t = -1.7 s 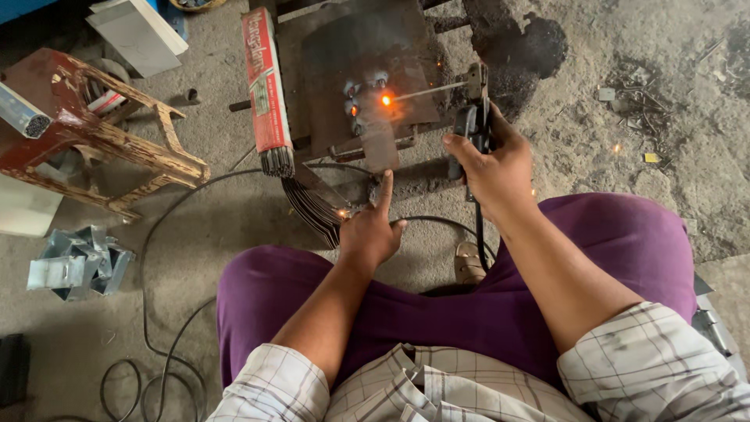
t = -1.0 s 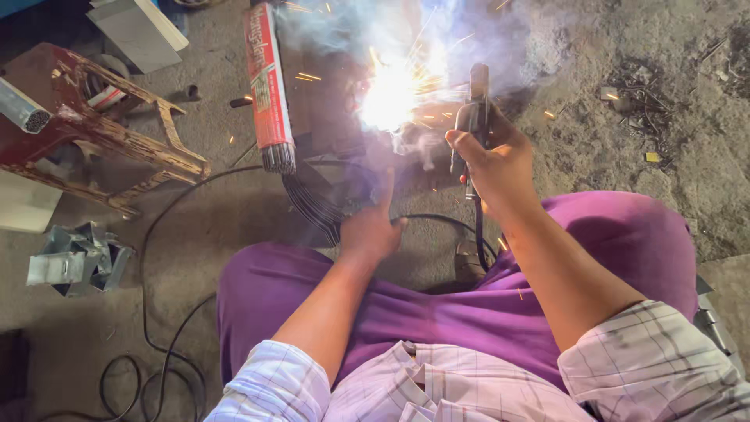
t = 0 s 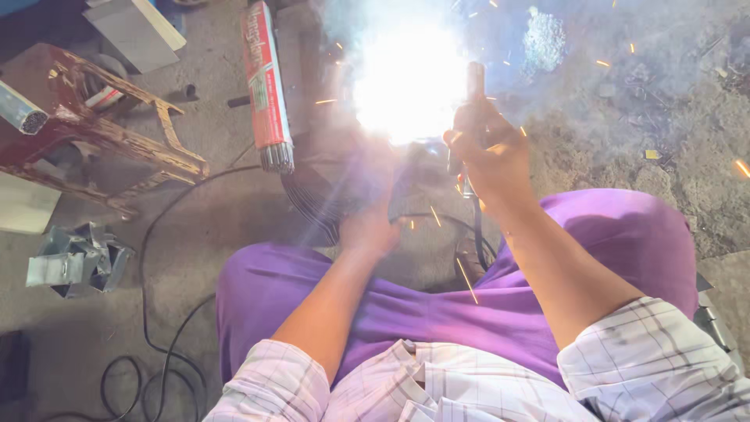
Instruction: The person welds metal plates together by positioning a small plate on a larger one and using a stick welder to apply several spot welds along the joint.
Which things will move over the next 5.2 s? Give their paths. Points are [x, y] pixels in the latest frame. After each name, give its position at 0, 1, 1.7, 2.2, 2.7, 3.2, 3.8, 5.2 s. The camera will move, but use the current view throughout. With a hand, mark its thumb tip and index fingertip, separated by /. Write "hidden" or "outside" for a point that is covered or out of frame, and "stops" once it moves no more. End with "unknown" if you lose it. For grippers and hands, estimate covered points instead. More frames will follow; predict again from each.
black electrode holder with welding rod: [471, 121] [480, 133] [478, 130] [477, 132] [477, 131] [483, 128] [476, 133] [474, 133]
left hand: [404, 223]/[388, 180] [401, 221]/[382, 168] [401, 219]/[384, 163] [405, 212]/[389, 157] [404, 219]/[386, 163] stops
right hand: [449, 134]/[453, 118] [459, 145]/[478, 105] [460, 146]/[465, 117] [460, 147]/[463, 129] [461, 144]/[464, 130] [463, 139]/[472, 105] [460, 148]/[463, 126] [460, 151]/[462, 125]

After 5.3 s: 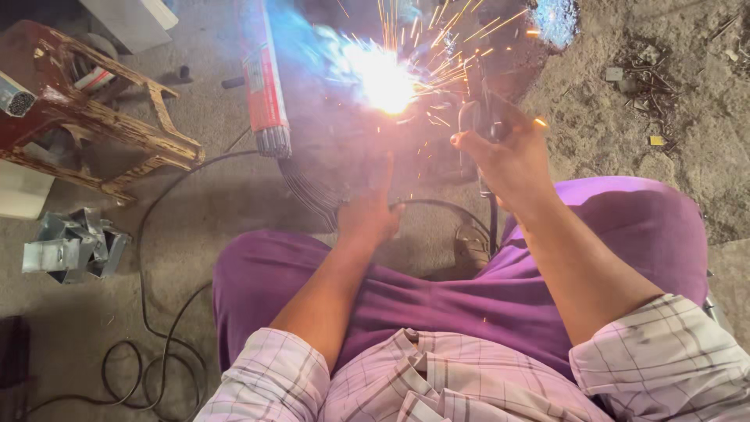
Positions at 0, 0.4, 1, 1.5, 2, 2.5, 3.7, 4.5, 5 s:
black electrode holder with welding rod: [477, 120] [574, 85] [554, 89] [503, 74] [447, 76] [440, 95] [435, 99] stops
steel plate with welded-on bracket: [362, 60] [362, 60] [344, 54] [353, 74] [355, 101] [343, 99] [375, 98] stops
left hand: [402, 207]/[386, 150] [408, 204]/[391, 178] [368, 152]/[405, 149] [318, 158]/[350, 161] [298, 144]/[313, 155] [303, 179]/[308, 166] [314, 174]/[320, 179] [309, 177]/[310, 182] [316, 168]/[319, 157]
right hand: [459, 137]/[461, 115] [580, 52]/[566, 50] [597, 51]/[543, 75] [512, 79]/[503, 91] [433, 129]/[458, 77] [430, 141]/[453, 87] [424, 141]/[437, 97] [429, 143]/[436, 129] [418, 142]/[435, 99]

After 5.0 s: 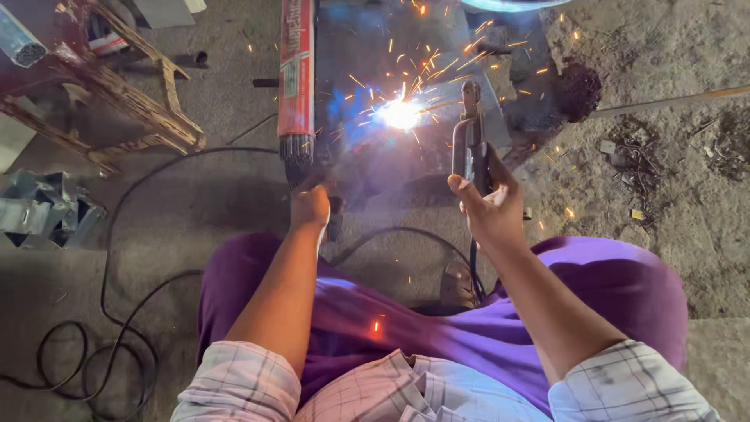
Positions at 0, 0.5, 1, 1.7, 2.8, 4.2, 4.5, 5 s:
black electrode holder with welding rod: [470, 141] [471, 144] [477, 139] outside hidden outside stops
steel plate with welded-on bracket: [417, 129] [419, 131] [424, 125] [433, 127] [655, 177] outside [541, 349] [541, 349]
left hand: [331, 181]/[335, 171] [330, 181]/[333, 168] [329, 174]/[334, 168] [342, 163]/[351, 171] [611, 10]/[614, 91] unknown
right hand: [452, 179]/[472, 143] [455, 177]/[469, 142] [461, 179]/[483, 142] outside/[729, 311] outside outside outside unknown

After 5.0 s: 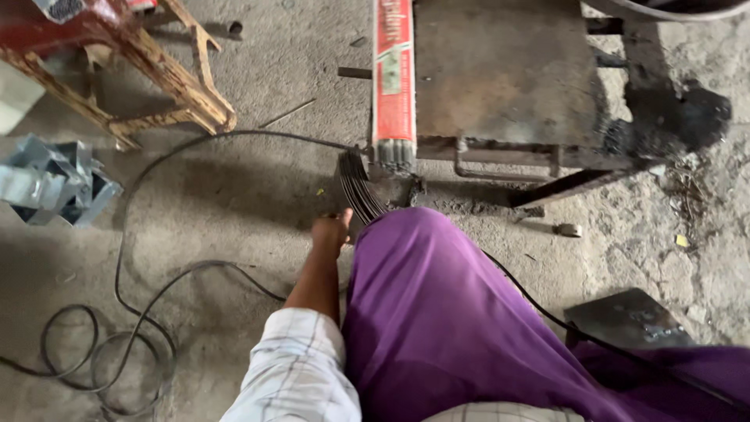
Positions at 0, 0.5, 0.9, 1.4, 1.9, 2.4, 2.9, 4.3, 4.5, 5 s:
curved blue-grey steel plate: hidden [307, 207] [279, 214] [101, 89] [526, 38] [482, 60] [494, 57] [486, 54] stops
small bent steel bracket: hidden hidden hidden hidden hidden hidden hidden [554, 64] [526, 143] [520, 155]
left hand: [348, 207]/[343, 219] [320, 222]/[310, 228] [281, 228]/[285, 240] [94, 179]/[95, 179] [497, 58]/[542, 25] [463, 129]/[487, 101] [473, 132]/[500, 101] [550, 133]/[533, 141] [521, 195]/[500, 191] [509, 178]/[505, 174]

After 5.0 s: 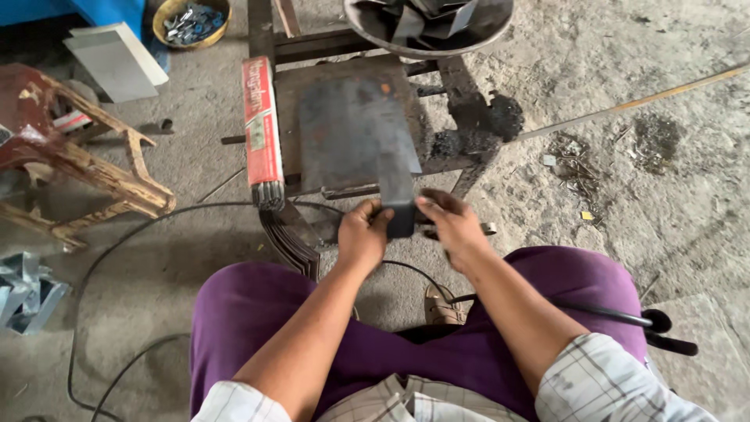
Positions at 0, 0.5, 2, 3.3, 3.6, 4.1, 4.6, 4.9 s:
black electrode holder with welding rod: [664, 332] [664, 332] [664, 332] [664, 332] [672, 325] [663, 205] [470, 117] [456, 139]
small bent steel bracket: [396, 193] [366, 175] [364, 172] [367, 174] [364, 173] [365, 171] [365, 174] [364, 178]
left hand: [390, 212]/[391, 210] [362, 193]/[359, 188] [358, 188]/[350, 182] stops
right hand: [420, 197]/[416, 194] [463, 193]/[461, 184] [568, 249]/[583, 219] [720, 320]/[679, 341] [712, 303]/[640, 309] [692, 197]/[670, 196] [448, 145]/[499, 96] [441, 172]/[491, 122]

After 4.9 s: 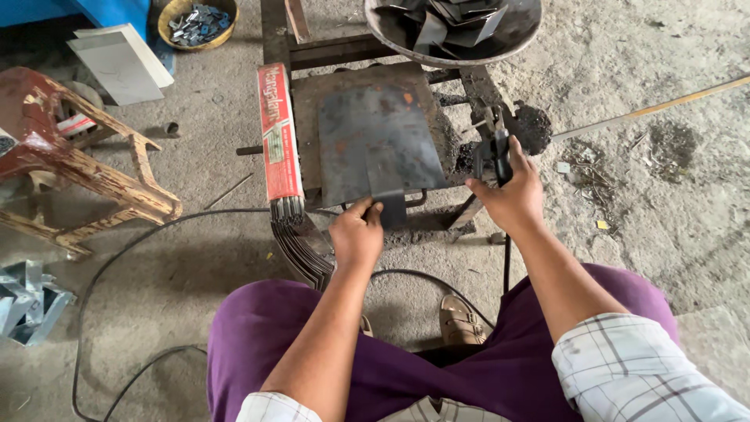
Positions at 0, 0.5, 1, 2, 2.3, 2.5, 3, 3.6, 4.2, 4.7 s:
black electrode holder with welding rod: [495, 152] [500, 159] [525, 161] [550, 194] [544, 192] [542, 195] [540, 195] [492, 187] [475, 201] [473, 202]
right hand: [467, 183]/[521, 133] [476, 193]/[522, 146] [504, 197]/[537, 166] [574, 176]/[540, 186] [567, 178]/[536, 186] [564, 177]/[535, 185] [561, 179]/[537, 186] [478, 222]/[514, 182] [455, 241]/[490, 187] [452, 240]/[488, 187]

